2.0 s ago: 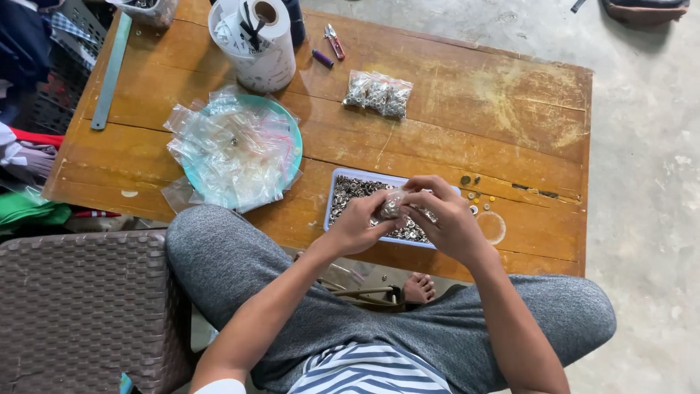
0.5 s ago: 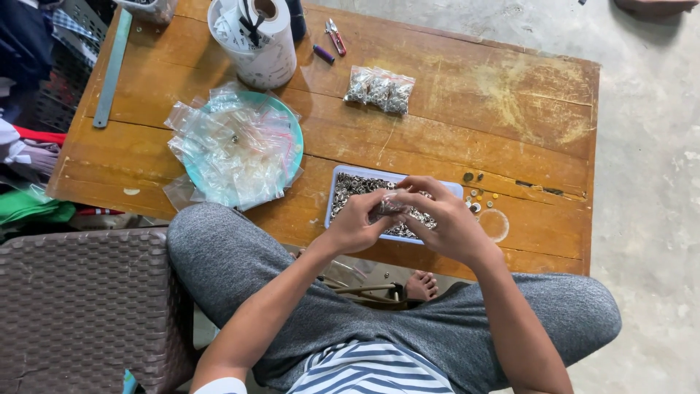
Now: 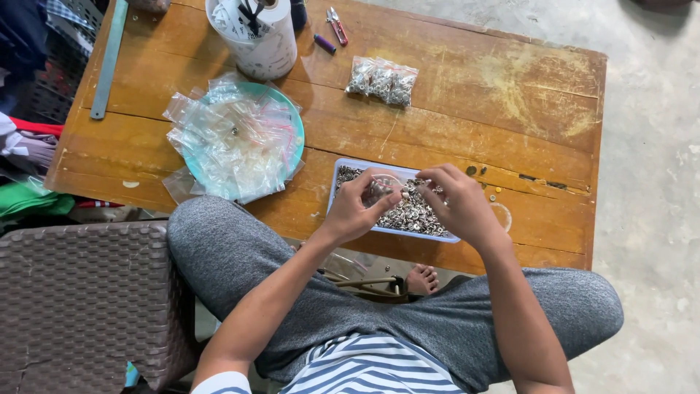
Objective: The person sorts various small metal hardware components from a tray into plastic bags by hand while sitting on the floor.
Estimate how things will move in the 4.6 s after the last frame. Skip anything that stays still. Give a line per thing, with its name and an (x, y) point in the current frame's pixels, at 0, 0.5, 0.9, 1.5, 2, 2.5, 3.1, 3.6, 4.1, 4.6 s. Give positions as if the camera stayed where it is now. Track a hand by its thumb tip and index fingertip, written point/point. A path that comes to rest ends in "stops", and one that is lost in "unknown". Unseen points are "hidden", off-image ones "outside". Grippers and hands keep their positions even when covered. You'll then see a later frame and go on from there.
left hand: (403, 200)/(396, 188) (404, 201)/(392, 190) (406, 205)/(395, 194) (406, 207)/(397, 189) (401, 198)/(390, 180) (404, 208)/(394, 196) (412, 214)/(397, 202) (408, 212)/(403, 194) (408, 212)/(405, 195) (403, 213)/(400, 196)
right hand: (420, 191)/(417, 175) (408, 206)/(405, 200) (416, 188)/(410, 178) (414, 190)/(411, 178) (413, 209)/(408, 202) (408, 191)/(404, 180) (404, 195)/(388, 185) (401, 190)/(395, 181) (400, 192)/(399, 189) (400, 199)/(394, 195)

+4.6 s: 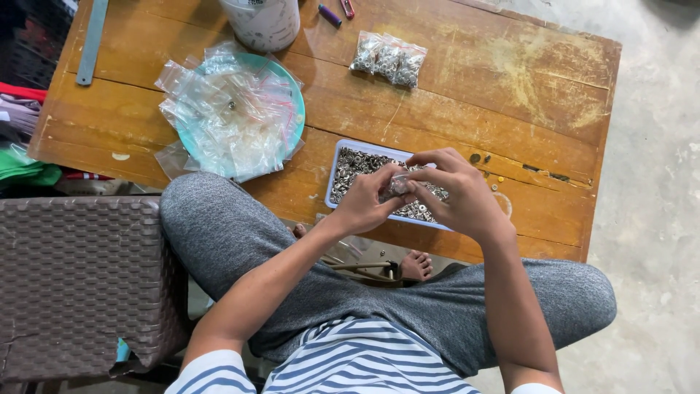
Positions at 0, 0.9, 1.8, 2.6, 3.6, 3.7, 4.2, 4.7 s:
small zip bag filled with metal parts: (400, 185) (402, 180) (413, 184) (415, 187) (414, 193) (410, 192) (406, 189) (402, 192)
left hand: (411, 199)/(409, 181) (417, 197)/(416, 171) (424, 195)/(419, 197) (429, 213)/(426, 190) (425, 211)/(421, 200) (421, 209)/(419, 198) (421, 208)/(412, 204) (418, 202)/(411, 196)
right hand: (411, 184)/(405, 180) (424, 183)/(419, 177) (427, 182)/(424, 175) (427, 184)/(429, 178) (425, 189)/(426, 186) (420, 192)/(421, 186) (417, 191)/(410, 184) (413, 195)/(408, 186)

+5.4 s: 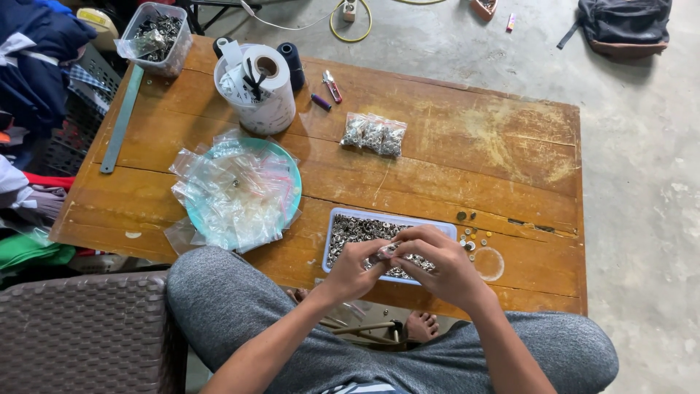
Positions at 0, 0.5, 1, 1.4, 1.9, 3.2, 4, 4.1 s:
small zip bag filled with metal parts: (384, 254) (382, 253) (381, 252) (382, 254) (382, 253) (408, 139) (397, 155) (397, 155)
left hand: (400, 261)/(404, 255) (402, 263)/(403, 253) (402, 260)/(402, 253) (404, 262)/(401, 260) (405, 263)/(402, 256) (391, 263)/(398, 239) (212, 181)/(193, 170) (202, 179)/(177, 158)
right hand: (396, 261)/(395, 255) (399, 258)/(397, 251) (402, 252)/(404, 247) (399, 257)/(397, 253) (396, 254)/(391, 248) (417, 128)/(411, 117) (420, 242)/(409, 219) (414, 254)/(405, 230)

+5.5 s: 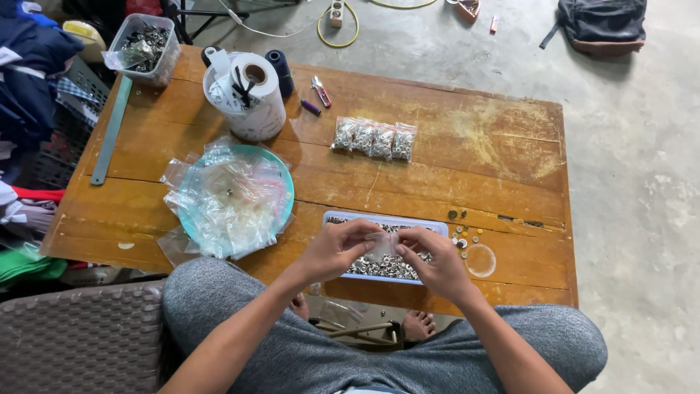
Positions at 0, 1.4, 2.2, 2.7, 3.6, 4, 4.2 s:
small clear zip bag: (381, 244) (389, 245) (385, 247) (380, 240) (379, 228) stops
left hand: (375, 245)/(386, 231) (398, 278)/(402, 231) (398, 258)/(397, 229) (392, 250)/(391, 223) (380, 239)/(375, 215) (364, 232)/(359, 209) (375, 243)/(371, 206)
right hand: (397, 250)/(392, 238) (397, 250)/(398, 252) (396, 247)/(396, 248) (401, 247)/(392, 241) (403, 263)/(387, 229) (408, 259)/(393, 225) (401, 261)/(389, 228)

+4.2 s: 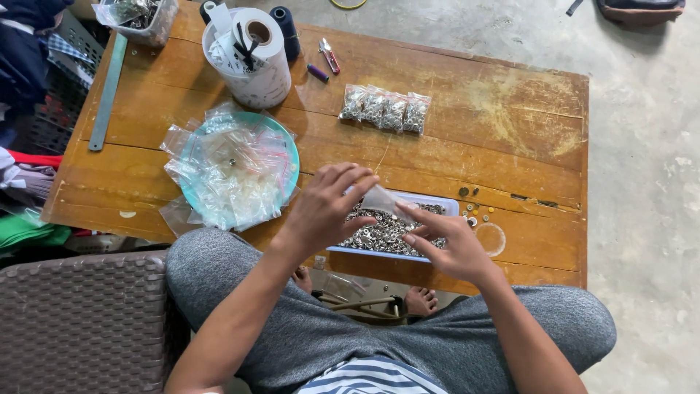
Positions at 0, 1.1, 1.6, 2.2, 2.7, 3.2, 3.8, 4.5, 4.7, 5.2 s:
small clear zip bag: (381, 201) (373, 202) (376, 212) (376, 218) (377, 222) (375, 225) (373, 225) (378, 224) (380, 223) (378, 216)
left hand: (380, 220)/(377, 181) (379, 219)/(385, 194) (383, 228)/(388, 196) (384, 230)/(388, 200) (384, 236)/(390, 202) (383, 239)/(386, 209) (380, 238)/(387, 209) (382, 234)/(383, 212) (386, 237)/(386, 212) (389, 231)/(389, 200)
right hand: (406, 238)/(395, 204) (412, 228)/(410, 207) (388, 243)/(393, 224) (391, 221)/(397, 213) (398, 219)/(397, 212) (400, 220)/(394, 215) (400, 218)/(387, 214) (395, 220)/(392, 209) (397, 215)/(394, 209) (401, 232)/(400, 228)

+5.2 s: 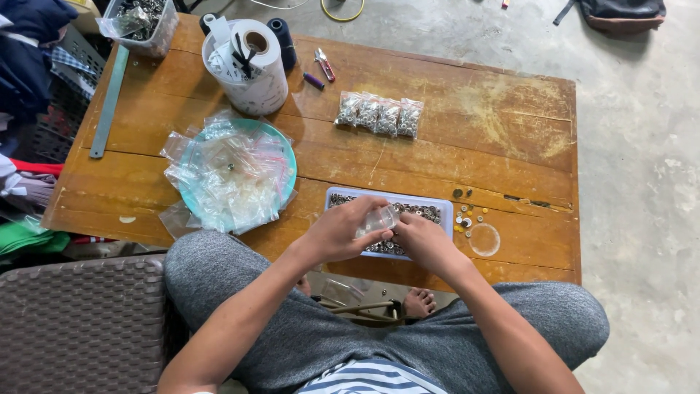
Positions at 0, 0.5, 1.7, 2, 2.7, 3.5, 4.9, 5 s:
left hand: (390, 235)/(389, 205) (383, 247)/(381, 218) (388, 241)/(391, 215) (381, 245)/(386, 218) (385, 246)/(386, 221) (385, 229)/(383, 212) (384, 242)/(381, 222) (383, 241)/(381, 221)
right hand: (400, 238)/(400, 234) (403, 228)/(398, 222) (397, 236)/(391, 230) (403, 236)/(399, 225) (397, 229)/(388, 223) (370, 244)/(373, 235) (397, 225)/(392, 217) (399, 227)/(390, 221)

